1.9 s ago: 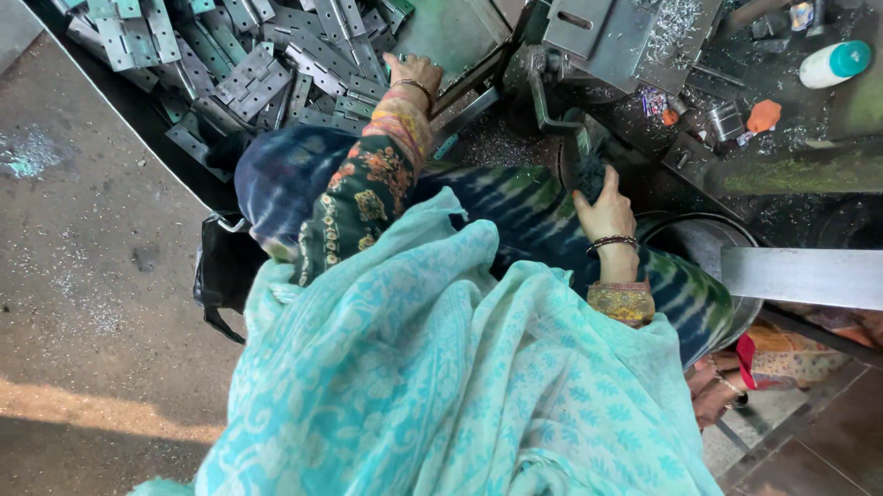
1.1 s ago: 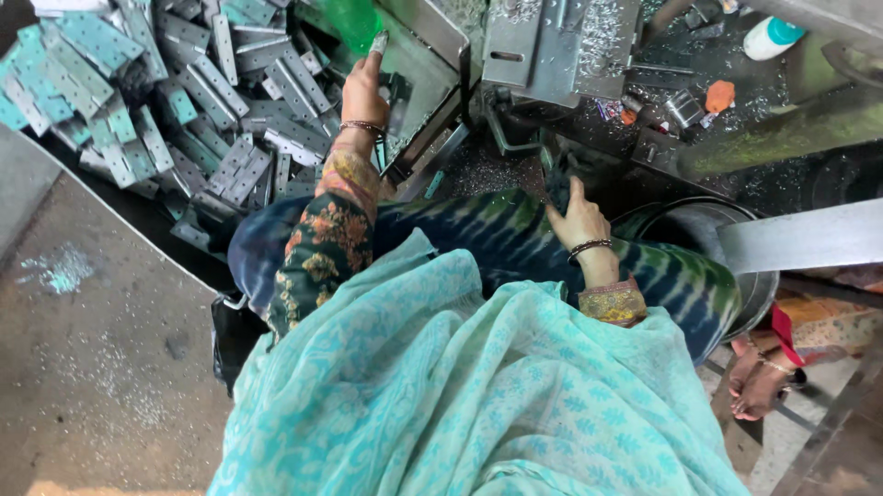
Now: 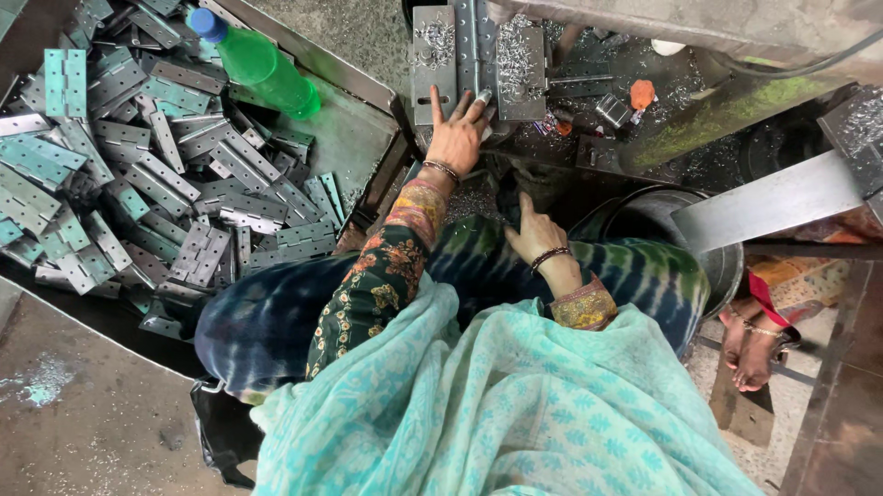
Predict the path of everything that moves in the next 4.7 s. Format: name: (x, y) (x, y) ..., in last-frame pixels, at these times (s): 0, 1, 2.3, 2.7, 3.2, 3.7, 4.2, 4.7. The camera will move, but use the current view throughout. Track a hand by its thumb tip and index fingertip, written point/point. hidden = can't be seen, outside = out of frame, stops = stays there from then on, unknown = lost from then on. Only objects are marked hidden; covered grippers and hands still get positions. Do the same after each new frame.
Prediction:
cloth-wrapped metal lever handle: (508, 193) (503, 213) (511, 201) (510, 207) (505, 195) (503, 195) (503, 195) (505, 205)
steel butt hinge: (475, 48) (477, 59) (476, 31) (481, 24) (472, 101) (483, 136) (466, 94) (468, 78)
left hand: (478, 129)/(488, 110) (473, 124)/(472, 107) (459, 74)/(465, 64) (463, 59)/(467, 47) (458, 144)/(461, 124) (451, 139)/(450, 123) (443, 110)/(432, 76) (465, 122)/(462, 115)
right hand: (507, 231)/(527, 191) (502, 238)/(522, 205) (507, 232)/(527, 200) (506, 232)/(526, 199) (503, 227)/(523, 194) (508, 170)/(520, 145) (494, 133)/(483, 110) (503, 238)/(524, 200)

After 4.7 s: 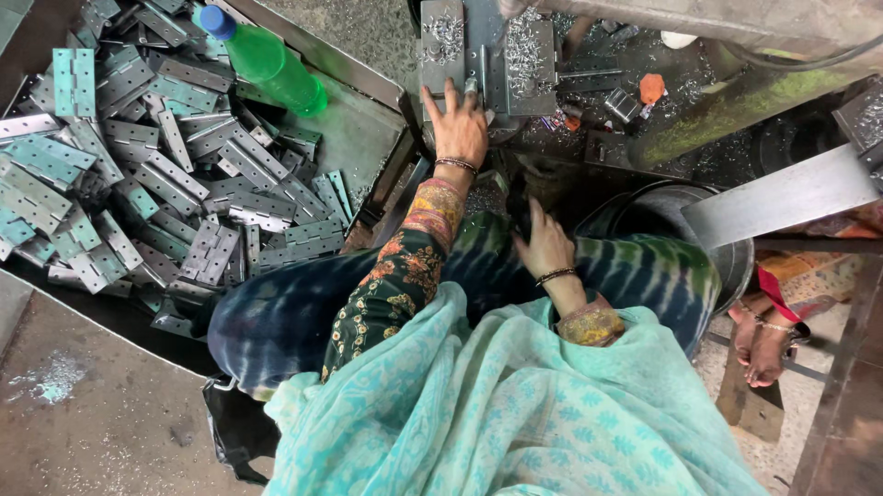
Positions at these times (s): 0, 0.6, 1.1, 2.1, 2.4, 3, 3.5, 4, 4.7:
steel butt hinge: (483, 76) (493, 53) (494, 40) hidden hidden hidden hidden hidden hidden
steel butt hinge: (304, 242) (304, 242) (304, 242) (304, 242) (294, 238) (276, 227) (287, 229) (486, 28) (487, 39)
left hand: (479, 120)/(476, 113) (482, 97)/(484, 80) (477, 75)/(484, 56) (363, 171)/(339, 149) (337, 195)/(305, 185) (334, 194)/(303, 189) (324, 185)/(293, 187) (484, 132)/(483, 94) (489, 101)/(480, 98)

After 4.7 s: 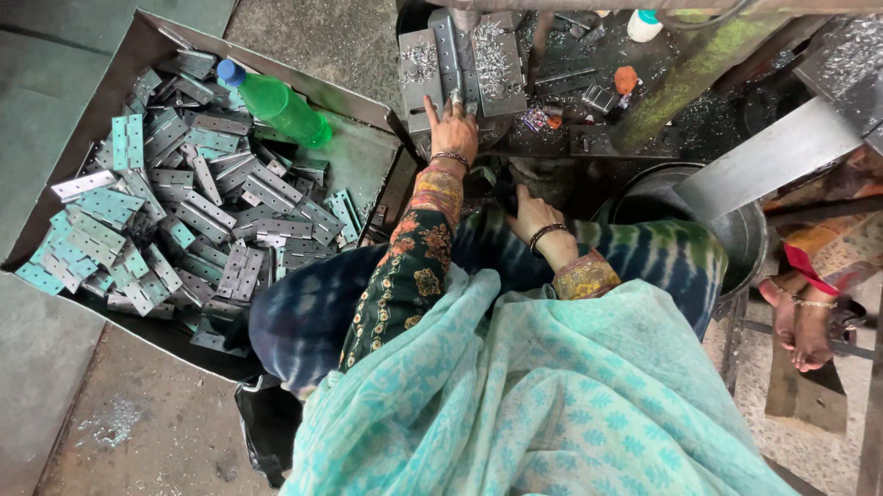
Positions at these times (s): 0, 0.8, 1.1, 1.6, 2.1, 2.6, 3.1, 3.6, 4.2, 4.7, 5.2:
cloth-wrapped metal lever handle: (504, 189) (507, 201) (503, 197) (505, 196) (505, 200) (506, 218) (509, 194) (512, 191) (501, 174) (501, 174) (515, 191)
steel butt hinge: (457, 66) (457, 59) (457, 53) (460, 70) (457, 64) (455, 55) (473, 102) (472, 116) (496, 96) (474, 110) (474, 91)
left hand: (471, 120)/(465, 119) (471, 120)/(467, 99) (473, 108)/(464, 96) (466, 101)/(461, 97) (466, 117)/(463, 109) (468, 103)/(462, 89) (479, 147)/(477, 144) (476, 134)/(475, 115) (449, 108)/(444, 84) (491, 148)/(498, 124) (480, 131)/(474, 127)
right hand: (510, 220)/(522, 190) (517, 235)/(530, 199) (516, 236)/(530, 199) (519, 237)/(532, 201) (517, 236)/(531, 202) (510, 239)/(528, 208) (522, 227)/(538, 189) (519, 218)/(540, 192) (522, 117)/(525, 101) (508, 162)/(504, 132) (525, 233)/(537, 191)

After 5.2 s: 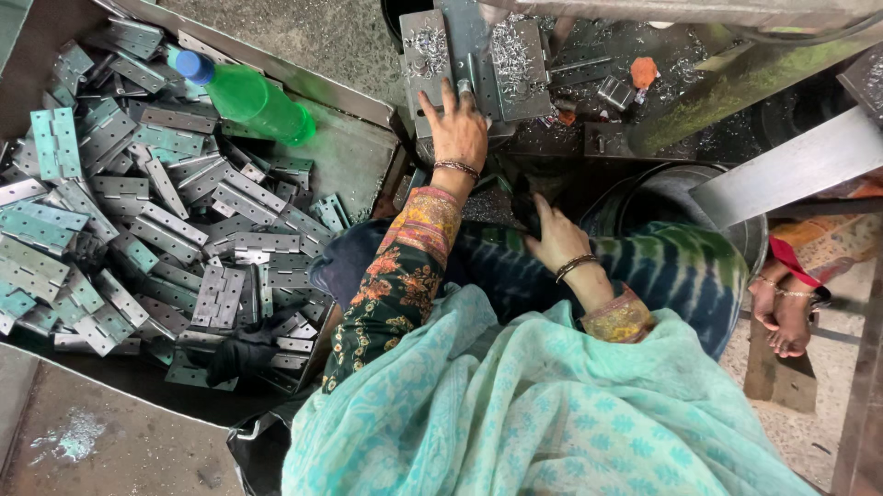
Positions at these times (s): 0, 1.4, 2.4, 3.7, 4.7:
cloth-wrapped metal lever handle: (523, 203) (522, 201) (499, 194) (507, 205) (510, 220)
steel butt hinge: (475, 83) (467, 42) hidden hidden hidden
left hand: (477, 126)/(469, 120) (476, 101)/(464, 85) (361, 195)/(344, 182) (477, 145)/(483, 130) (477, 121)/(469, 113)
right hand: (528, 241)/(540, 194) (526, 235)/(541, 192) (512, 218)/(525, 176) (513, 231)/(527, 184) (508, 235)/(527, 200)

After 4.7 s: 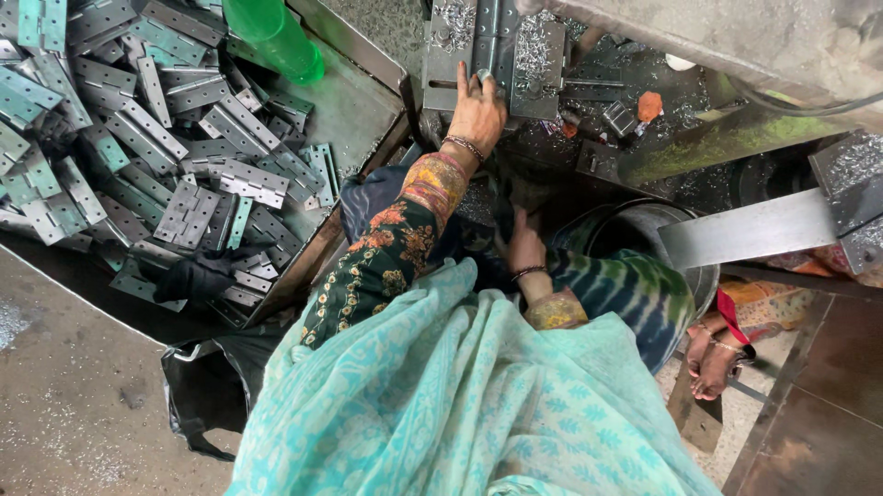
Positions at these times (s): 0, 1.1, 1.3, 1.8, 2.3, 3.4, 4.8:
cloth-wrapped metal lever handle: (502, 216) (498, 215) (500, 212) (504, 208) (508, 192) (502, 187) (508, 209)
steel butt hinge: (493, 44) (491, 27) (489, 23) (496, 10) (489, 84) (486, 96) (497, 41)
left hand: (493, 113)/(487, 103) (479, 66)/(481, 53) (480, 65)/(483, 56) (478, 45)/(484, 30) (479, 128)/(474, 113) (471, 89)/(459, 66) (488, 85)/(484, 77)
right hand: (495, 231)/(520, 202) (491, 228)/(516, 197) (492, 228)/(515, 196) (492, 224)/(516, 196) (502, 217)/(527, 182) (508, 134)/(509, 120) (500, 228)/(523, 191)

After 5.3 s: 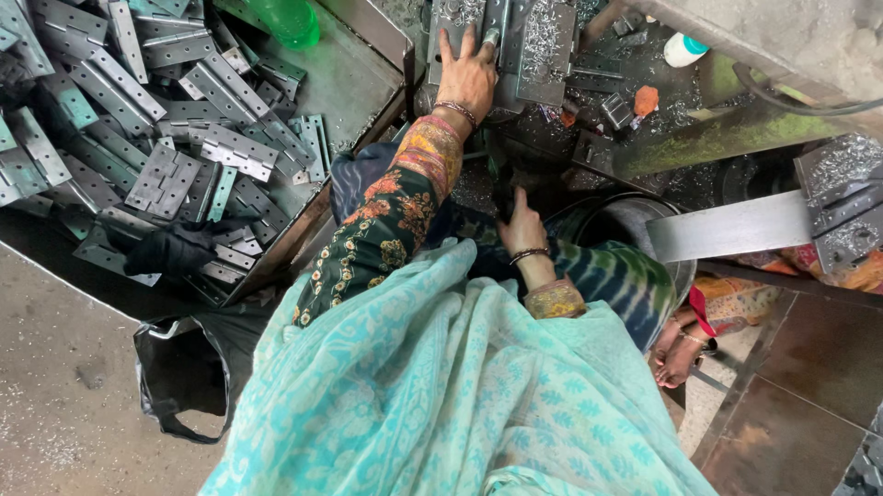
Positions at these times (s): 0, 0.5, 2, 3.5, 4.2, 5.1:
cloth-wrapped metal lever handle: (502, 193) (504, 182) (495, 201) (508, 175) (502, 182) (496, 191)
steel butt hinge: (502, 28) (496, 27) (505, 3) hidden hidden hidden
steel butt hinge: hidden hidden hidden hidden (492, 43) (494, 26)
left hand: (488, 71)/(489, 54) (486, 73)/(486, 68) (493, 21)/(495, 16) (340, 106)/(355, 87) (486, 114)/(481, 103) (486, 82)/(486, 59)
right hand: (500, 221)/(520, 185) (501, 210)/(520, 174) (487, 218)/(512, 189) (502, 201)/(524, 168) (499, 209)/(522, 170) (496, 220)/(516, 183)

